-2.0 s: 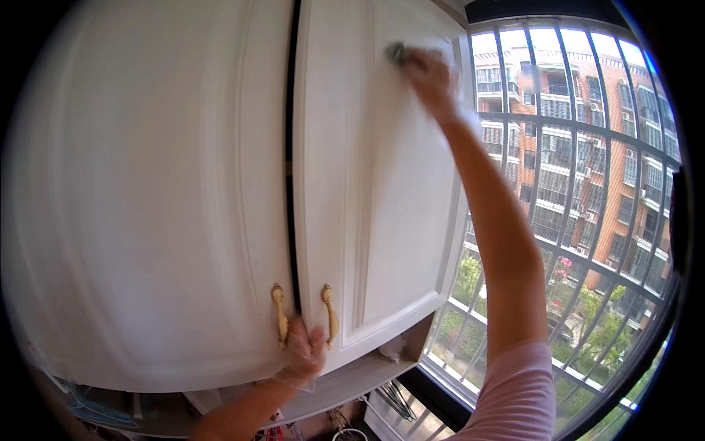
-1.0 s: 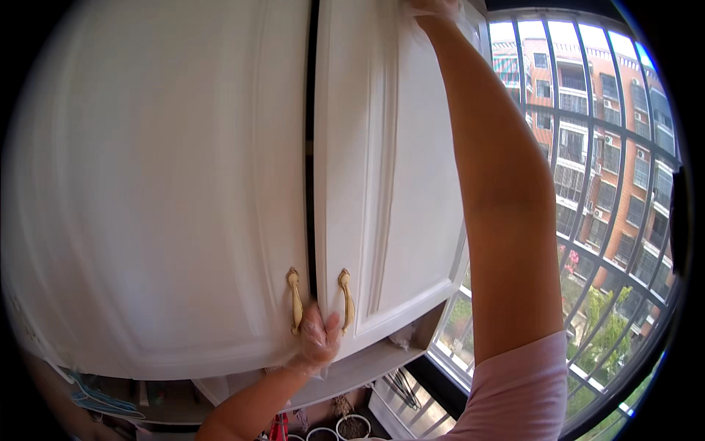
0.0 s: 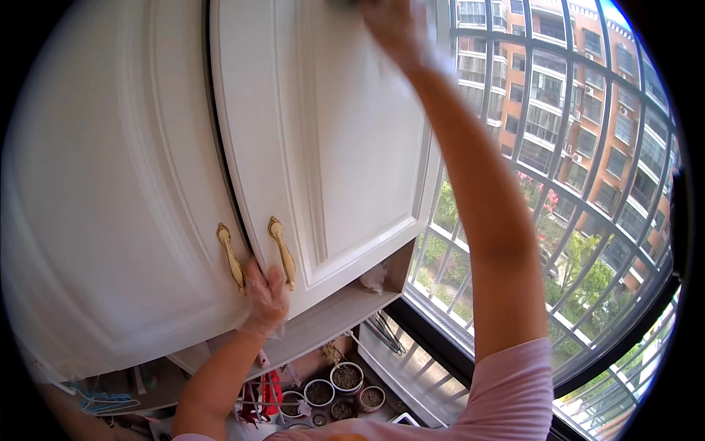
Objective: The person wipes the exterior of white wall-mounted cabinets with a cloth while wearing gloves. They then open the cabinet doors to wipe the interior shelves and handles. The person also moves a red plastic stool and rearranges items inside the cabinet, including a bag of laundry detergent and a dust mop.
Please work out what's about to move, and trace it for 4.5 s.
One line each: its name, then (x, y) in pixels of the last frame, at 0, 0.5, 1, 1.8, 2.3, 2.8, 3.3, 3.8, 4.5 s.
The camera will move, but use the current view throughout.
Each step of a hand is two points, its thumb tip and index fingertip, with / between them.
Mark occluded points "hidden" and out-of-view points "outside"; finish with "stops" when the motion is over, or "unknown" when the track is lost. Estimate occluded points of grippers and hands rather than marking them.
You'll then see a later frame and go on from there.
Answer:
small blue-green cloth: (346, 2) (382, 144) (339, 155) (239, 188) (295, 224) (295, 245) (288, 226) (291, 285) (264, 250)
white cabinet door with gold handle: (342, 116) (336, 156) (340, 169) (350, 135) (350, 154) (340, 179) (344, 183) (334, 200) (345, 188)
left hand: (277, 267)/(268, 255) (272, 267)/(258, 252) (278, 264)/(270, 247) (280, 265)/(272, 245) (279, 271)/(273, 251) (277, 269)/(274, 247) (275, 265)/(273, 246) (266, 267)/(265, 250) (252, 257)/(276, 248)
right hand: (362, 2)/outside (395, 152)/(393, 146) (316, 35)/(311, 24) (262, 198)/(251, 184) (291, 235)/(294, 222) (290, 258)/(299, 250) (289, 240)/(296, 236) (295, 295)/(298, 290) (264, 269)/(269, 261)

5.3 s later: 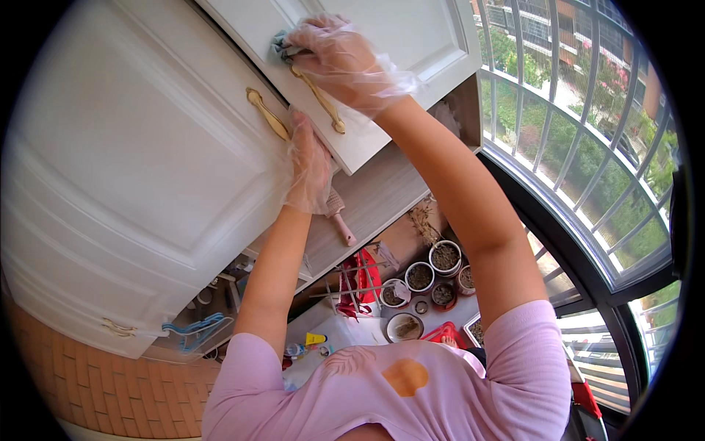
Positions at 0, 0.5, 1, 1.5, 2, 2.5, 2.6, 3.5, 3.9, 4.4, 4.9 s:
small blue-green cloth: (284, 47) (350, 137) (354, 143) (329, 58) (395, 85) (454, 45) (456, 46) (438, 85) (446, 68) (472, 60) (427, 83)
white cabinet door with gold handle: (374, 22) (357, 31) (354, 14) (350, 22) (338, 3) outside (328, 0) (332, 9) (334, 4) (316, 4) (334, 29)
left hand: (295, 111)/(313, 97) (298, 111)/(317, 106) (301, 112)/(307, 108) (307, 116)/(309, 114) (308, 121)/(295, 123) (308, 127)/(296, 125) (307, 129)/(297, 125) (306, 132)/(288, 132) (303, 130)/(298, 129) (294, 142)/(282, 139) (297, 132)/(285, 131)
right hand: (305, 53)/(297, 36) (362, 149)/(358, 137) (365, 149)/(362, 137) (335, 73)/(331, 59) (404, 99)/(401, 85) (456, 53)/(459, 43) (457, 53)/(459, 44) (446, 84)/(450, 81) (445, 73)/(453, 70) (472, 62)/(473, 60) (428, 92)/(427, 83)

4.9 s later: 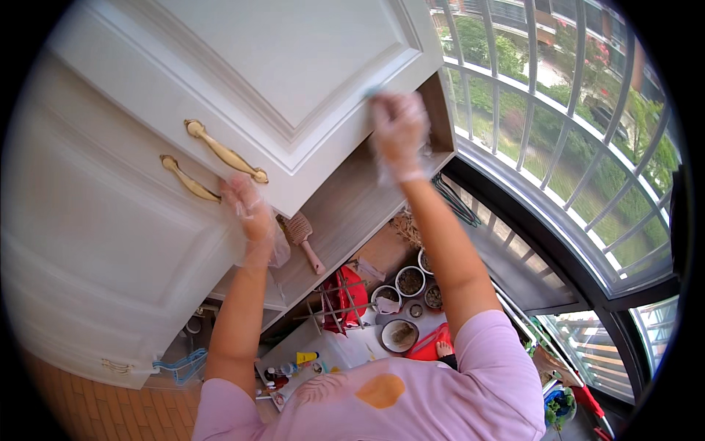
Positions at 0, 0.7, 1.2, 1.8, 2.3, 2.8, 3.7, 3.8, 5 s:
small blue-green cloth: (374, 96) (364, 190) (392, 91) (383, 75) (376, 38) (212, 9) (389, 70) (357, 95) (391, 103)
white cabinet door with gold handle: (264, 50) (287, 67) (278, 23) (268, 20) (267, 7) outside (283, 42) (284, 44) (283, 73)
left hand: (235, 176)/(231, 169) (247, 169)/(242, 157) (248, 171)/(241, 170) (250, 174)/(243, 165) (255, 170)/(245, 162) (258, 170)/(255, 160) (253, 168)/(247, 155) (250, 171)/(243, 159) (247, 170)/(231, 159)
right hand: (377, 106)/(375, 96) (368, 175)/(364, 169) (395, 97)/(397, 76) (384, 80)/(394, 67) (373, 52)/(379, 40) (239, 18)/(227, 6) (391, 79)/(393, 66) (362, 107)/(358, 94) (384, 112)/(391, 103)

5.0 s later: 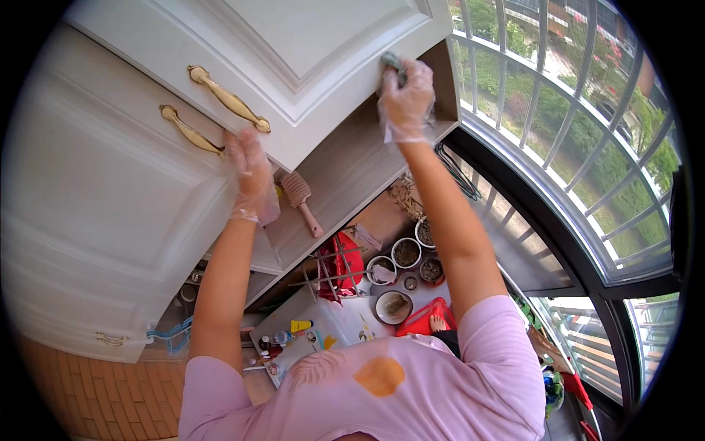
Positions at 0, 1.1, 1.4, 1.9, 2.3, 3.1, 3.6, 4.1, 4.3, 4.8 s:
small blue-green cloth: (393, 66) (288, 151) (317, 176) (379, 168) (373, 151) (372, 245) (372, 243) (444, 247) (479, 261) (624, 191)
white cabinet door with gold handle: (286, 33) (295, 59) (313, 69) (297, 32) (300, 18) (322, 60) (360, 17) hidden hidden hidden
left hand: (246, 127)/(229, 119) (248, 127)/(255, 116) (250, 120)/(257, 113) (263, 125)/(264, 114) (280, 138)/(284, 123) (280, 148)/(317, 112) (323, 150)/(358, 116) (374, 187)/(407, 133) (441, 183)/(477, 146) (532, 197)/(533, 199)
right hand: (387, 74)/(393, 66) (293, 159)/(289, 139) (319, 179)/(314, 166) (382, 149)/(381, 144) (361, 147)/(370, 142) (358, 253)/(373, 228) (378, 252)/(377, 240) (422, 259)/(442, 224) (458, 270)/(486, 240) (609, 185)/(630, 177)

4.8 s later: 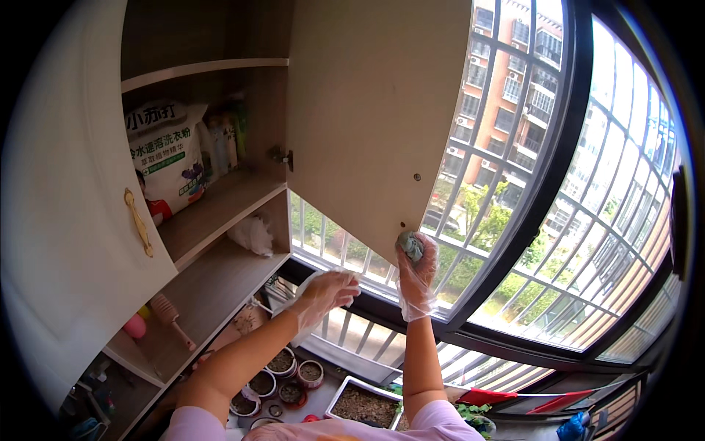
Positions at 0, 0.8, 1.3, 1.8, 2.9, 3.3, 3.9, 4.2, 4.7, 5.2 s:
small blue-green cloth: (410, 246) (430, 218) (434, 212) (432, 216) (109, 308) (84, 284) (91, 279) (81, 279) (120, 305) (105, 266)
white cabinet door with gold handle: (374, 110) (379, 103) (384, 87) (378, 74) (376, 63) stops
white cabinet door with gold handle: (72, 198) (72, 198) (72, 198) (42, 154) hidden hidden hidden hidden hidden hidden
left hand: (350, 273)/(353, 277) (233, 302)/(239, 300) (140, 246)/(128, 229) (158, 246)/(154, 240) unknown
right hand: (398, 248)/(412, 237) (421, 221)/(431, 209) (426, 214)/(434, 204) (423, 216)/(434, 206) (113, 318)/(105, 282) (79, 281)/(76, 266) (83, 261)/(82, 253) (73, 265)/(70, 258) (112, 291)/(108, 281) (105, 260)/(101, 245)

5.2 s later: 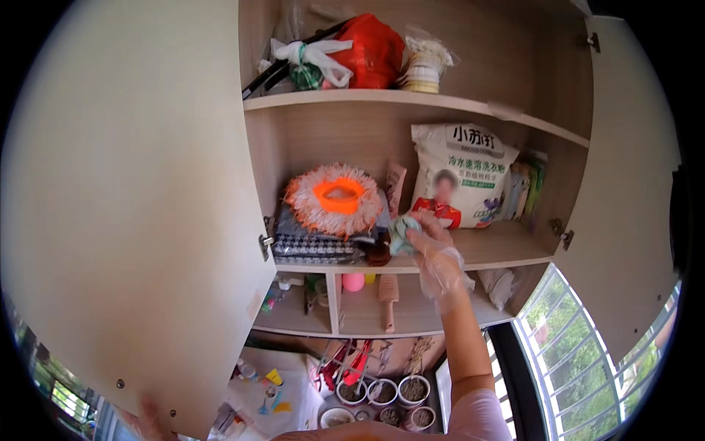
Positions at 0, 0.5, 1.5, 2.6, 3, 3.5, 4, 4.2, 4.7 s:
small blue-green cloth: (404, 233) (349, 84) (474, 81) (489, 106) (492, 107) (512, 107) (577, 131) (485, 209) (441, 244)
white cabinet door with gold handle: (132, 198) (141, 204) (180, 189) stops
left hand: (134, 391)/(111, 375) (200, 414)/(164, 399) (394, 175)/(397, 160) (429, 115)/(419, 93) (423, 115)/(416, 94) (426, 112)/(415, 88) (426, 114)/(423, 87) (431, 116)/(428, 90) (430, 120)/(427, 91)
right hand: (410, 230)/(409, 216) (359, 89)/(356, 83) (480, 77)/(476, 73) (497, 111)/(492, 111) (491, 112)/(493, 112) (530, 114)/(526, 110) (572, 145)/(574, 142) (492, 215)/(495, 205) (434, 239)/(435, 237)

